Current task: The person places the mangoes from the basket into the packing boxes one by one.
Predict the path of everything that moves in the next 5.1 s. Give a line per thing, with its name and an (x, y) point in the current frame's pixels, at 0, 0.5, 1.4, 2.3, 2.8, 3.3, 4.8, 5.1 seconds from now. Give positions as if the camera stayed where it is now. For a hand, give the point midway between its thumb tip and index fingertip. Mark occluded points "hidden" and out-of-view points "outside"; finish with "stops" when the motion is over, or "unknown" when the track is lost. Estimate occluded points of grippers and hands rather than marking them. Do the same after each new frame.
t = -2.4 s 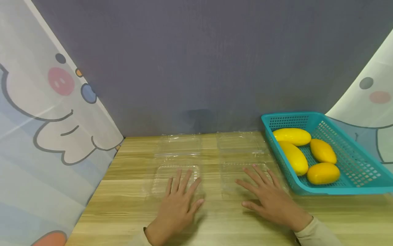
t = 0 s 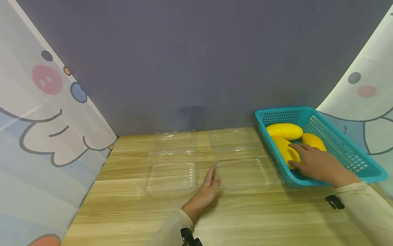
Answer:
long yellow mango: (287, 152) (284, 150) (282, 149) (284, 153) (284, 153) (284, 153) (285, 145) (285, 144)
right hand: (292, 156) (284, 155) (288, 153) (289, 157) (291, 157) (289, 156) (293, 149) (293, 147)

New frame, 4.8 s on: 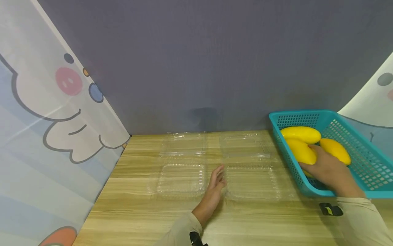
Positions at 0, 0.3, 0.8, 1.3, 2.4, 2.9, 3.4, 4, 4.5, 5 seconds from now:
long yellow mango: (302, 151) (302, 150) (304, 147) (304, 148) (295, 149) (286, 154) (275, 160) (268, 165) (263, 168) (259, 170)
right hand: (311, 155) (311, 153) (312, 150) (311, 150) (302, 153) (291, 157) (279, 164) (273, 169) (269, 172) (264, 174)

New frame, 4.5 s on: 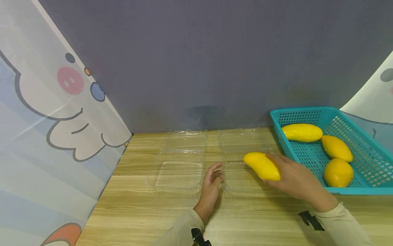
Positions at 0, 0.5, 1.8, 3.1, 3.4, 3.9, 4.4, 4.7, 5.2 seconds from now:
long yellow mango: (262, 166) (259, 168) (256, 173) (252, 172) (249, 172) (247, 173) (246, 173) stops
right hand: (268, 170) (263, 172) (262, 175) (261, 175) (258, 176) (254, 176) (256, 174) (255, 176) (253, 176)

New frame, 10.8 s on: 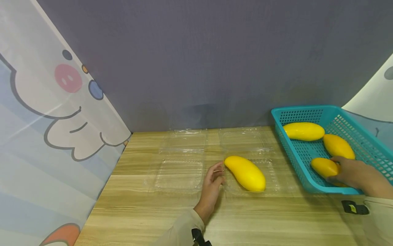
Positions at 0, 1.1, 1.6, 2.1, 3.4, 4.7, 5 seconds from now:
short orange-yellow mango: hidden hidden (326, 163) (325, 159) (314, 155) (309, 156) (309, 156)

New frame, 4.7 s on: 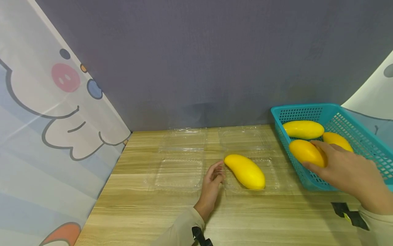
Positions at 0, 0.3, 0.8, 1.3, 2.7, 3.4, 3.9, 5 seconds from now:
short orange-yellow mango: (308, 154) (308, 154) (304, 155) (297, 156) (277, 164) (271, 167) (270, 167) (266, 169)
right hand: (314, 154) (313, 155) (308, 155) (299, 156) (278, 165) (273, 168) (272, 168) (268, 170)

